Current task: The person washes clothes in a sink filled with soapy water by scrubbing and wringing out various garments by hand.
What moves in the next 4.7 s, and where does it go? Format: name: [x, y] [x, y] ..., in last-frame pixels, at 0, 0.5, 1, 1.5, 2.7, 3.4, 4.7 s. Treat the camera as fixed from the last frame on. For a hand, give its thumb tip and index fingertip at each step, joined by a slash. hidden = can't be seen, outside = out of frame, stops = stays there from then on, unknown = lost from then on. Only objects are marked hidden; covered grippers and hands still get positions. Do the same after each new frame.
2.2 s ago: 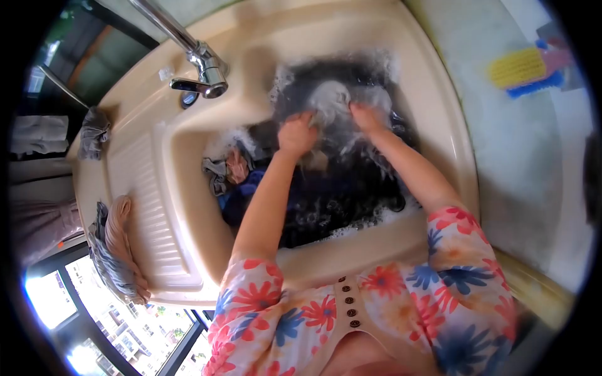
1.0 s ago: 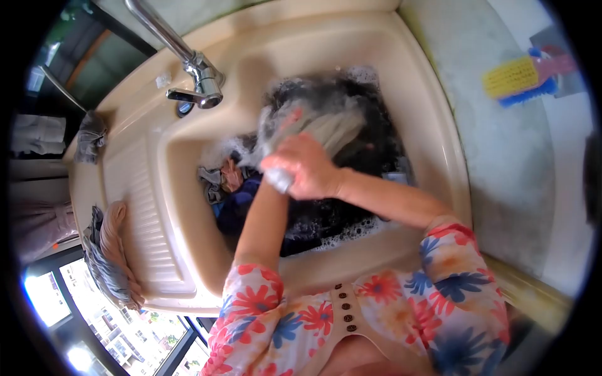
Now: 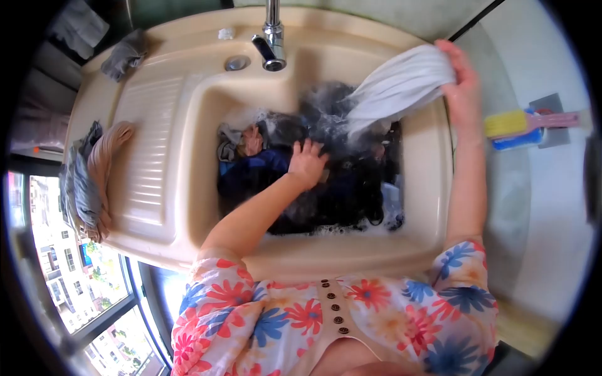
white garment: [400, 86] [345, 119] [384, 81] [361, 118] [338, 134] [345, 159] [382, 187]
left hand: [317, 166]/[325, 154] [309, 195]/[309, 190] [310, 191]/[317, 183] [320, 168]/[323, 157] [310, 124]/[331, 114] [359, 168]/[352, 153] [378, 214]/[391, 199]
right hand: [436, 73]/[438, 44] [354, 131]/[352, 119] [416, 54]/[420, 15] [373, 113]/[370, 98] [353, 115]/[337, 109] [329, 130]/[328, 130] [363, 161]/[350, 163]

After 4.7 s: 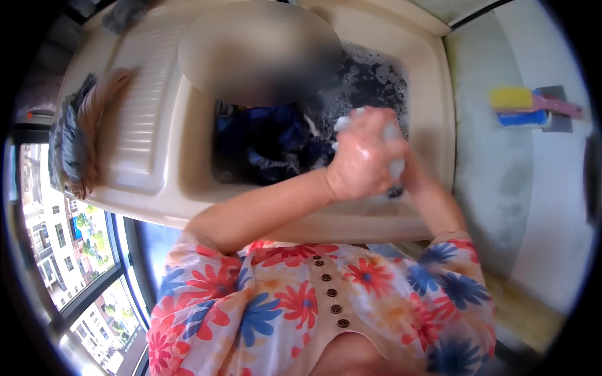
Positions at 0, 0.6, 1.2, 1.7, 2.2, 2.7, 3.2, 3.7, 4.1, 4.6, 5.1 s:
white garment: [388, 146] [342, 130] [62, 118] [74, 139] stops
light blue sock: [393, 167] [393, 167] [393, 167] [393, 167] [403, 145] [402, 126] [420, 141] [412, 147] [410, 148] [399, 152] [399, 143]
sheer pinkish stocking: [381, 122] [381, 122] [381, 122] [381, 122] [381, 122] [381, 122] [381, 122] [384, 116] [393, 120] [377, 122] [381, 117]
left hand: [387, 165]/[404, 149] [333, 137]/[338, 102] [39, 116]/[36, 102] [73, 84]/[67, 69] [385, 147]/[389, 129] [415, 97]/[408, 108] [335, 103]/[339, 96] [387, 113]/[384, 112] [388, 107]/[389, 104] [372, 108]/[376, 101] [378, 108]/[382, 101]
right hand: [372, 113]/[358, 114] [336, 103]/[323, 104] [379, 96]/[372, 91] [389, 139]/[394, 128] [407, 140]/[402, 125] [419, 110]/[414, 103] [426, 131]/[421, 137] [413, 143]/[409, 131] [407, 133]/[403, 136] [399, 137]/[398, 131] [402, 126]/[396, 123]

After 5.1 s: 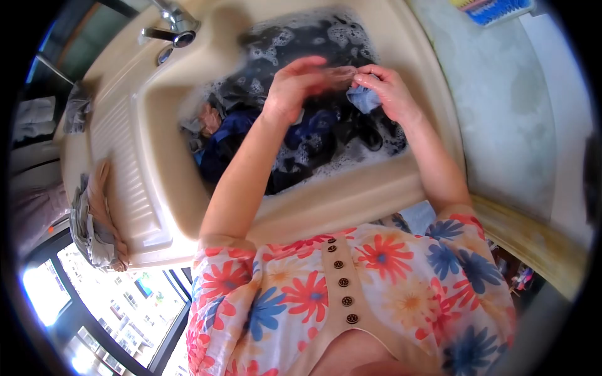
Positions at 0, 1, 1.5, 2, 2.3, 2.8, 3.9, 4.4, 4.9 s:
light blue sock: [363, 98] [367, 110] [369, 104] [350, 102] [344, 98] [291, 111] outside [316, 61] [280, 62]
sheer pinkish stocking: [337, 76] [328, 87] [330, 82] [330, 76] [330, 78] [292, 139] stops
left hand: [320, 73]/[323, 61] [311, 84]/[309, 86] [299, 83]/[302, 78] [323, 75]/[324, 70] [317, 75]/[320, 72] [186, 139]/[185, 136] [238, 10]/outside [288, 51]/[312, 65] [270, 68]/[272, 63]
right hand: [359, 76]/[352, 77] [353, 92]/[350, 94] [360, 85]/[357, 84] [339, 79]/[336, 80] [335, 77]/[327, 75] [283, 123]/[271, 104] outside [317, 60]/[315, 55] [280, 50]/[286, 52]

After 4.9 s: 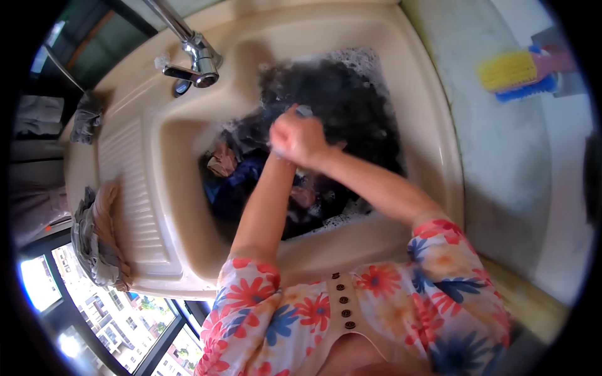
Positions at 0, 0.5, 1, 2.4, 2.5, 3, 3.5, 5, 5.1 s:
light blue sock: [301, 113] [314, 96] [283, 114] [284, 120] [296, 111] [318, 119] [319, 171] [283, 253] [278, 257]
left hand: [290, 117]/[293, 112] [280, 102]/[291, 102] [280, 114]/[288, 111] [298, 100]/[304, 98] [293, 106]/[292, 99] [326, 122]/[314, 102] [333, 161]/[321, 130] [321, 182]/[324, 192] [321, 182]/[324, 198]
right hand: [301, 99]/[307, 102] [316, 102]/[318, 98] [278, 120]/[284, 119] [287, 115]/[291, 112] [304, 100]/[311, 101] [324, 95]/[326, 92] [323, 153]/[322, 128] [328, 190]/[283, 178] [335, 185]/[297, 170]

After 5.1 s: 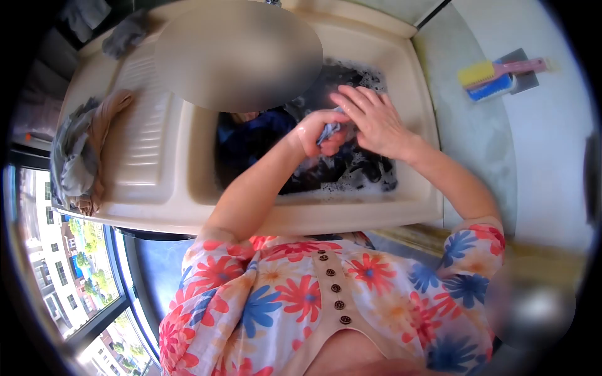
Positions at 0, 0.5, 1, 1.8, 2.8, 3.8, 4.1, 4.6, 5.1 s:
light blue sock: [329, 130] [352, 139] [330, 133] [346, 141] hidden [147, 84] stops
sheer pinkish stocking: hidden hidden hidden hidden [309, 155] [319, 124] [311, 131] [326, 116] [330, 116]
sheer pinkish stocking: [246, 116] [246, 116] [246, 116] [246, 116] [246, 116] [246, 116] [256, 99] [272, 92] [304, 99]
left hand: [347, 119]/[346, 132] [342, 142]/[348, 129] [347, 114]/[347, 126] [338, 137]/[343, 124] [178, 77]/[172, 67] [311, 120]/[312, 119] [263, 99]/[261, 97] [267, 83]/[271, 80] [282, 95]/[284, 93]
right hand: [357, 123]/[340, 96] [352, 160]/[354, 154] [358, 121]/[342, 100] [340, 165]/[348, 159] [314, 147]/[315, 145] [325, 123]/[319, 116] [317, 128]/[314, 128] [331, 102]/[323, 104] [342, 91]/[338, 92]

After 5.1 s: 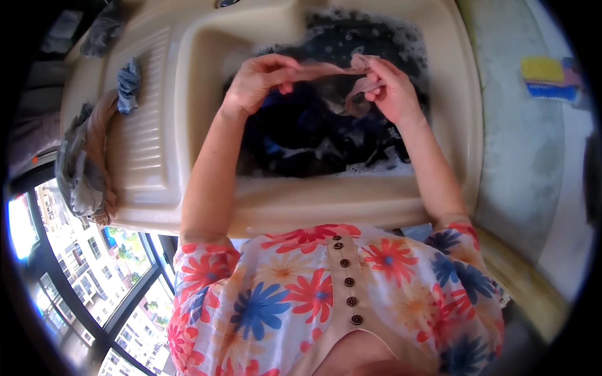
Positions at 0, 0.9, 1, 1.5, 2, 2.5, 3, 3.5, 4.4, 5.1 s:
sheer pinkish stocking: [358, 94] [348, 92] [350, 79] [370, 86] [369, 101] [362, 93] [365, 88] hidden hidden hidden
sheer pinkish stocking: [325, 69] [337, 79] [343, 72] [363, 81] hidden hidden hidden hidden hidden hidden
cream ankle sock: hidden hidden hidden hidden [345, 92] [335, 88] [356, 67] [357, 68] [358, 46] hidden
cream ankle sock: [248, 86] [248, 86] [248, 86] [248, 86] [248, 86] [248, 86] [259, 84] [283, 60] [351, 50] hidden
left hand: [293, 71]/[297, 68] [346, 52]/[339, 33] [351, 45]/[346, 27] [340, 103]/[338, 100] [342, 75]/[348, 71] [332, 77]/[339, 70] [262, 73]/[269, 64] [273, 47]/[282, 41] [339, 62]/[338, 53] [337, 63]/[351, 63]
right hand: [374, 63]/[368, 63] [339, 70]/[336, 46] [353, 55]/[351, 39] [393, 68]/[386, 63] [360, 82]/[354, 86] [364, 74]/[361, 75] [379, 55]/[378, 55] [371, 55]/[366, 54] [373, 40]/[374, 43] [333, 54]/[341, 62]

